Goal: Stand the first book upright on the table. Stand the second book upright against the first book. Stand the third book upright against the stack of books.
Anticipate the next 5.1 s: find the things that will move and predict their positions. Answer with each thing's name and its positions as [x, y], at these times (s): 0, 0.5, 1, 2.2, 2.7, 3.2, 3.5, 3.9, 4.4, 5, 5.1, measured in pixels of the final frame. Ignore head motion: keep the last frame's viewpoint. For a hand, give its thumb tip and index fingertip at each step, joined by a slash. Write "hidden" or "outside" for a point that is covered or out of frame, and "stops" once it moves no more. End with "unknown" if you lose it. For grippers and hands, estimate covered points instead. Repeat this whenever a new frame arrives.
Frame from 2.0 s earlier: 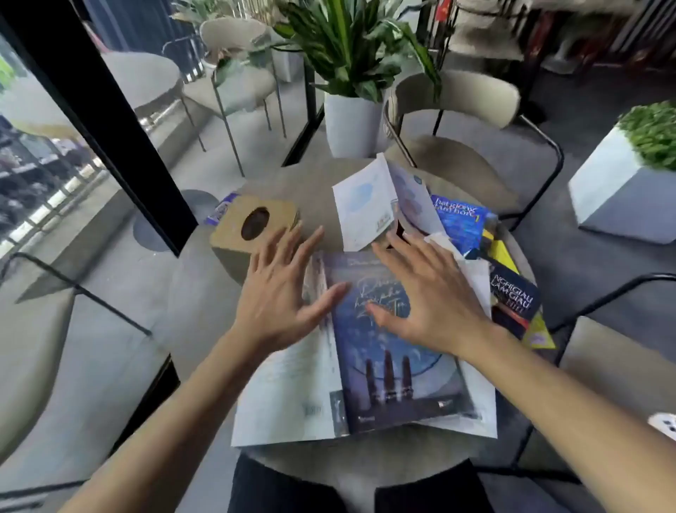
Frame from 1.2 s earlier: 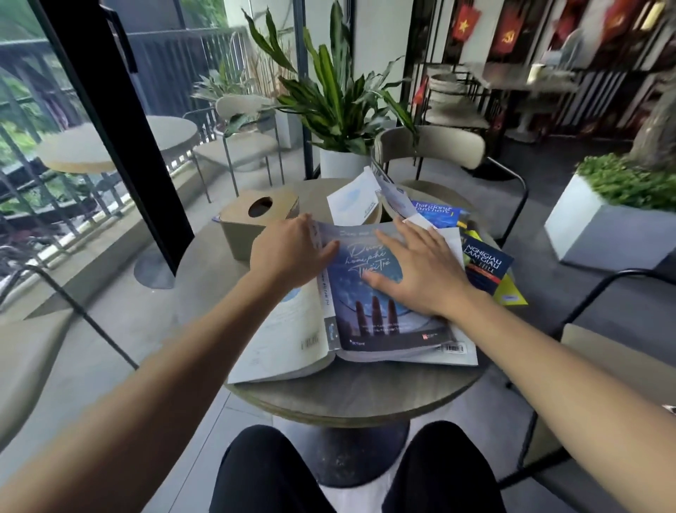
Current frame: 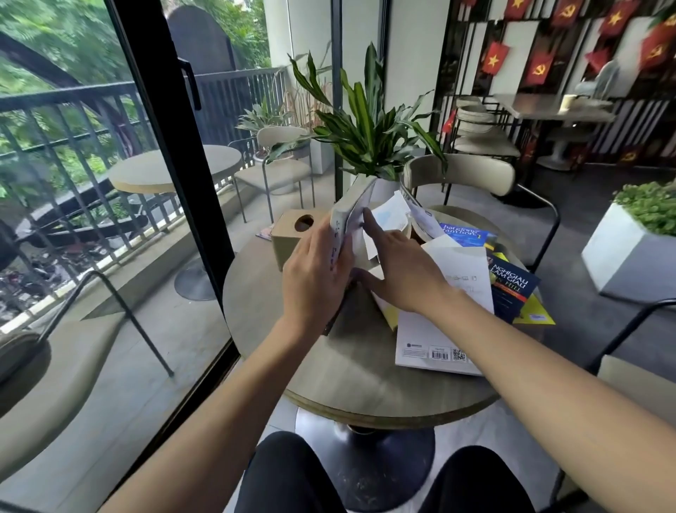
thin white book: [449, 307] [449, 307] [445, 313] [384, 237] [366, 244] [359, 237] [356, 238] [360, 238] [358, 238] [366, 239] [366, 239]
white and pale yellow book: [386, 304] [386, 304] [386, 304] [386, 304] [386, 304] [386, 304] [386, 304] [386, 304] [418, 282] [404, 262] [399, 258]
left hand: [343, 236]/[333, 222] [350, 249]/[340, 234] [351, 251]/[337, 253] [352, 288]/[334, 243] [390, 298]/[340, 233] [378, 287]/[345, 230] [368, 289]/[344, 242] [364, 294]/[345, 258] [363, 293]/[349, 262] [380, 285]/[352, 247] [384, 284]/[350, 245]
right hand: [349, 269]/[366, 203] [367, 281]/[371, 221] [409, 284]/[446, 240] [403, 199]/[426, 192] [377, 204]/[375, 182] [337, 237]/[355, 190] [337, 236]/[356, 188] [404, 244]/[431, 219] [412, 271]/[476, 257] [413, 227]/[436, 221] [410, 204]/[421, 219]

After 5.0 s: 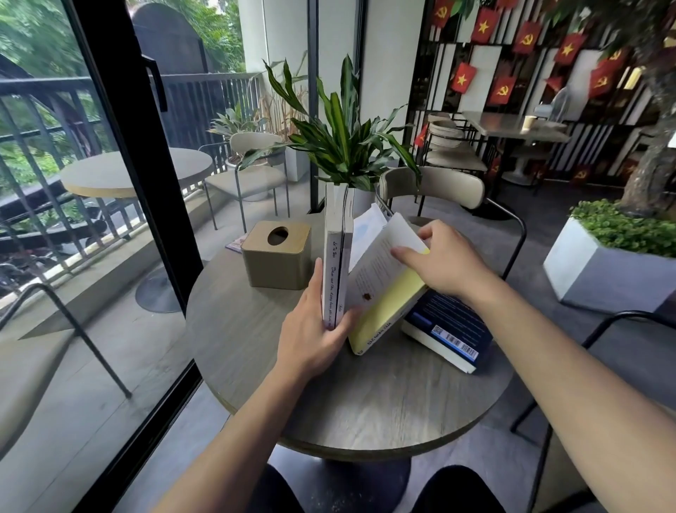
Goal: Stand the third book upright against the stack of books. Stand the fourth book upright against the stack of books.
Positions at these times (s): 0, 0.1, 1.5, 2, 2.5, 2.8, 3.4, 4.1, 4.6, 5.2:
white and pale yellow book: [386, 283] [382, 281] [351, 282] [354, 280] [356, 268] stops
pale lavender book: [370, 224] [370, 224] [370, 224] [370, 224] [370, 224] [370, 224] [370, 224] [379, 214] [371, 223] [387, 187]
dark navy Napoleon Hill book: [452, 323] [452, 323] [452, 323] [452, 323] [452, 323] [471, 318] [451, 318] [442, 325] stops
left hand: [359, 305]/[329, 263] [364, 305]/[327, 261] [377, 313]/[327, 257] [359, 315]/[330, 265] [355, 318]/[331, 269] [356, 317]/[333, 276] [356, 315]/[331, 269] stops
right hand: [393, 244]/[415, 237] [391, 221]/[401, 236] [308, 267]/[332, 197] [313, 265]/[337, 194] [418, 276]/[454, 247] [441, 291]/[487, 277] [448, 285]/[479, 286] [367, 248]/[395, 216] [381, 242]/[389, 234] [411, 230]/[421, 227]

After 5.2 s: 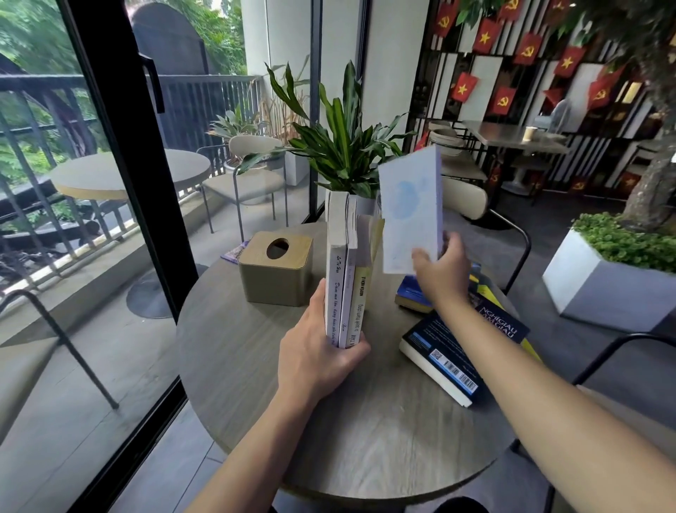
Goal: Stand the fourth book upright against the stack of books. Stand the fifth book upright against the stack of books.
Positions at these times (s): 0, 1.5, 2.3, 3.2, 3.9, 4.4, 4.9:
book with blue-purple illustrated cover: [336, 273] [342, 265] [342, 262] [341, 264] [355, 265] [339, 259] [345, 262]
thin white book: [349, 273] [355, 265] [353, 263] [352, 265] [368, 268] [352, 260] [357, 262]
white and pale yellow book: [361, 290] [365, 283] [363, 281] [362, 282] [378, 285] [362, 289] [365, 295]
pale lavender book: [412, 212] [386, 280] [385, 274] [388, 275] [401, 273] [386, 285] [384, 294]
dark navy Napoleon Hill book: [456, 344] [456, 344] [456, 344] [459, 330] [401, 303] [390, 305] [390, 312]
left hand: [363, 336]/[335, 284] [397, 341]/[344, 273] [379, 325]/[349, 273] [377, 324]/[349, 277] [411, 346]/[349, 264] [406, 335]/[331, 265] [398, 321]/[326, 262]
right hand: [420, 247]/[431, 243] [341, 282]/[359, 197] [416, 243]/[450, 211] [457, 298]/[492, 310] [404, 229]/[404, 219] [342, 263]/[387, 165] [336, 260]/[353, 206]

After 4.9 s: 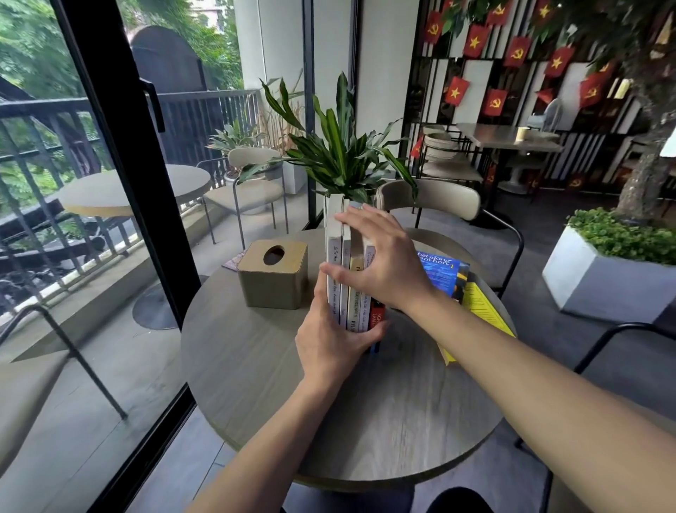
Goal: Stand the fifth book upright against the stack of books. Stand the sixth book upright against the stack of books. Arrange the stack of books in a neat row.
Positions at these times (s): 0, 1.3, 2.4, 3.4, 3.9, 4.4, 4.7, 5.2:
white and pale yellow book: [354, 294] [355, 287] stops
pale lavender book: [365, 291] [367, 275] stops
dark navy Napoleon Hill book: [377, 309] [380, 293] stops
bright blue book: [439, 275] [431, 279] [402, 273] [404, 270] [412, 285] [412, 287] [410, 287] [406, 277]
bright yellow book: [477, 317] [477, 317] [477, 317] [477, 317] [477, 317] [481, 326] [473, 321] [432, 303]
left hand: [387, 317]/[318, 265] [390, 322]/[320, 266] [389, 311]/[329, 265] [405, 299]/[322, 245] [400, 296]/[321, 251] [400, 296]/[323, 253] stops
right hand: [325, 262]/[339, 213] [411, 292]/[451, 289] [370, 355]/[381, 286] [351, 351]/[373, 293] [415, 337]/[447, 286] [431, 325]/[501, 307] [472, 305]/[495, 312] [396, 306]/[400, 279]

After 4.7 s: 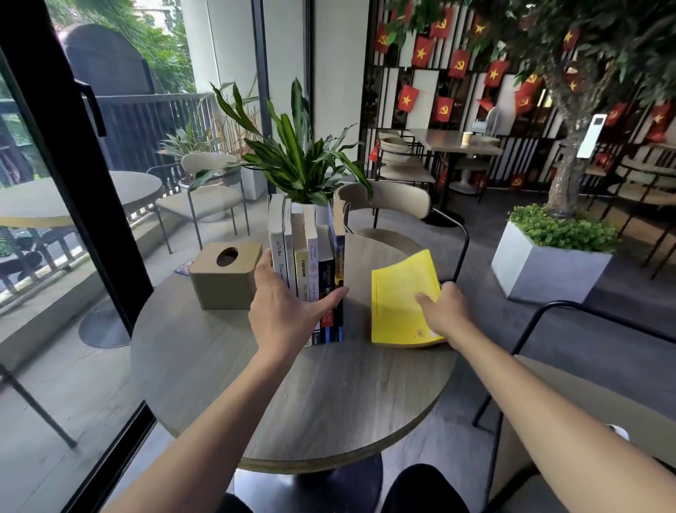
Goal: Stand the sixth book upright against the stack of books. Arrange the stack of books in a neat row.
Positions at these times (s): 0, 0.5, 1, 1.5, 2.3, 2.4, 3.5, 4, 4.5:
book with blue-purple illustrated cover: [279, 256] [278, 259] [279, 267] stops
bright yellow book: [406, 301] [357, 283] [351, 280] [347, 279] [340, 270] stops
tan tissue box: [226, 275] [226, 275] [226, 275] [226, 275] [226, 275] [216, 268] [239, 287] stops
left hand: [347, 286]/[276, 249] [343, 288]/[276, 254] [323, 318]/[279, 252] [309, 324]/[280, 252] [304, 325]/[273, 239] [300, 324]/[275, 241] [314, 326]/[284, 267] stops
right hand: [416, 292]/[437, 297] [345, 296]/[348, 272] [331, 327]/[339, 291] [333, 327]/[338, 299] [298, 330]/[328, 267] [302, 329]/[329, 270] [328, 327]/[334, 306] [330, 325]/[336, 298] [329, 325]/[335, 306]

